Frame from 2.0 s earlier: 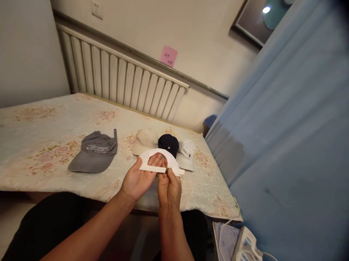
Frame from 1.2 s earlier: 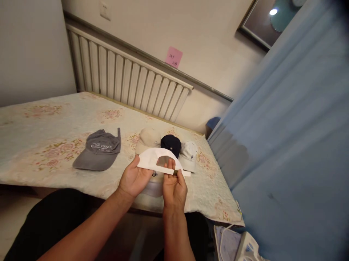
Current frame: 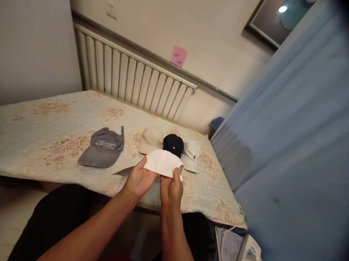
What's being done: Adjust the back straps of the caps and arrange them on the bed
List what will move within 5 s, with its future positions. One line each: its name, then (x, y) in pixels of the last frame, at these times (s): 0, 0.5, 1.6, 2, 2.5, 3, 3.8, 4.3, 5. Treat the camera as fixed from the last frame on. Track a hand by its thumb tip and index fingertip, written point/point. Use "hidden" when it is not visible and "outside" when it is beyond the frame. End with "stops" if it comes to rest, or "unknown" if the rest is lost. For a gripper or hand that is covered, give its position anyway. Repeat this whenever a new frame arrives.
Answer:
white CK cap: (160, 162) (159, 163) (164, 161) (163, 166) (161, 172) (157, 165) (157, 167) (161, 166) (164, 164)
left hand: (147, 156)/(155, 151) (153, 160)/(161, 154) (143, 157)/(148, 148) (138, 157)/(147, 153) (140, 158)/(154, 158) (144, 159)/(153, 156) (149, 160)/(157, 160) (152, 161)/(155, 154) (158, 164)/(157, 153)
right hand: (177, 167)/(177, 160) (172, 168)/(172, 159) (177, 168)/(180, 159) (178, 171)/(175, 162) (176, 171)/(169, 166) (176, 177)/(169, 171) (172, 183)/(168, 176) (184, 181)/(176, 175) (176, 184)/(172, 175)

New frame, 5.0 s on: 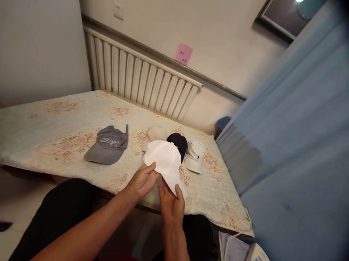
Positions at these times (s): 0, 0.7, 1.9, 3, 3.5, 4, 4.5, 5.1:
left hand: (159, 162)/(159, 151) (161, 170)/(163, 158) (155, 167)/(156, 154) (148, 162)/(157, 158) (148, 161)/(155, 155) (151, 164)/(157, 156) (149, 161)/(155, 153) (164, 174)/(165, 164)
right hand: (177, 183)/(174, 175) (170, 178)/(167, 172) (177, 175)/(177, 166) (184, 176)/(186, 166) (184, 176)/(183, 166) (181, 176)/(178, 170) (184, 175)/(182, 166) (175, 175)/(176, 164)

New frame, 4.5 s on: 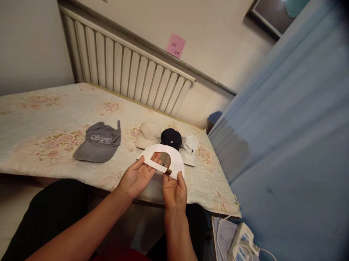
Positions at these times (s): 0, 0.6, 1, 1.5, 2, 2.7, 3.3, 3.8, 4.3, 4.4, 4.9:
left hand: (145, 157)/(151, 149) (161, 169)/(162, 160) (162, 170)/(162, 162) (164, 171)/(163, 172) (163, 169)/(160, 170) (162, 167)/(160, 171) (154, 162)/(157, 161) (148, 160)/(152, 153) (140, 156)/(146, 150) stops
right hand: (180, 169)/(178, 161) (172, 169)/(172, 159) (172, 169)/(173, 159) (169, 170)/(169, 159) (165, 176)/(169, 159) (165, 176)/(168, 160) (168, 171)/(168, 164) (170, 171)/(172, 164) (179, 171)/(180, 165) (182, 172)/(182, 166) (186, 173)/(185, 168)

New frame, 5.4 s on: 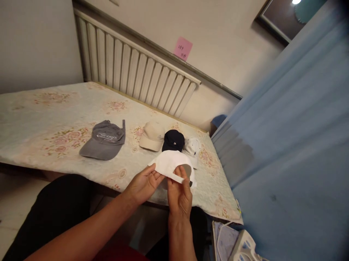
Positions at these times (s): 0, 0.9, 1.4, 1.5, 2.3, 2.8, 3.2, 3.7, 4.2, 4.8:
white CK cap: (172, 165) (179, 182) (179, 179) (179, 178) (175, 178) (165, 192) (166, 182) (169, 170) (167, 168) (164, 164)
left hand: (156, 165)/(161, 158) (149, 178)/(159, 182) (149, 184)/(151, 180) (150, 185)/(152, 179) (148, 185)/(156, 175) (147, 174)/(161, 177) (155, 170)/(167, 173) (160, 167)/(164, 160) (156, 162)/(160, 156) (157, 165)/(157, 154)
right hand: (187, 176)/(182, 166) (189, 190)/(198, 178) (201, 192)/(203, 178) (203, 191)/(204, 177) (196, 184)/(196, 176) (189, 185)/(187, 179) (183, 186)/(178, 180) (175, 190)/(176, 181) (180, 189)/(179, 182) (180, 185)/(179, 179)

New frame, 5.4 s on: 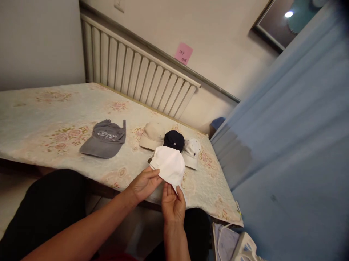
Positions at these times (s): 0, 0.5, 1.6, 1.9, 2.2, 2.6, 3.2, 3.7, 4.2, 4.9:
white CK cap: (168, 166) (167, 167) (168, 167) (165, 167) (167, 177) (179, 182) (189, 164) (187, 161) (184, 164) (183, 168)
left hand: (161, 169)/(163, 156) (151, 163)/(157, 157) (156, 171)/(158, 161) (150, 168)/(151, 158) (149, 170)/(152, 164) (159, 169)/(161, 169) (150, 171)/(152, 171) stops
right hand: (177, 185)/(177, 180) (177, 187)/(178, 183) (178, 183)/(179, 175) (186, 186)/(187, 178) (189, 194)/(185, 188) (194, 206)/(193, 197) (189, 186)/(193, 178) (184, 178)/(187, 171) (183, 180)/(186, 174) (176, 193)/(177, 193)

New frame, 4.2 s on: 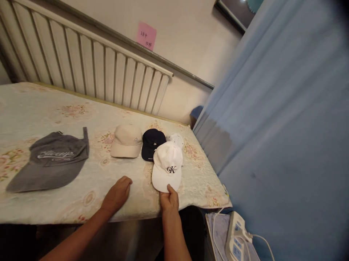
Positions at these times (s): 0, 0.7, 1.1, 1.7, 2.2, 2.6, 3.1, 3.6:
gray cap with white lettering: (52, 162) (52, 162) (52, 162) (52, 162) (57, 160) (67, 167) (90, 178) (109, 202)
left hand: (129, 185)/(133, 185) (128, 186)/(132, 186) (121, 190)/(123, 191) (52, 190)/(50, 191) (49, 180)/(46, 175) (54, 190)/(51, 178) (66, 206)/(74, 184) (78, 227)/(94, 200)
right hand: (170, 184)/(171, 176) (163, 201)/(165, 200) (138, 194)/(135, 192) (138, 196)/(132, 196) (138, 196)/(133, 195) (138, 196)/(132, 195) (132, 192)/(130, 189) (132, 194)/(132, 182)

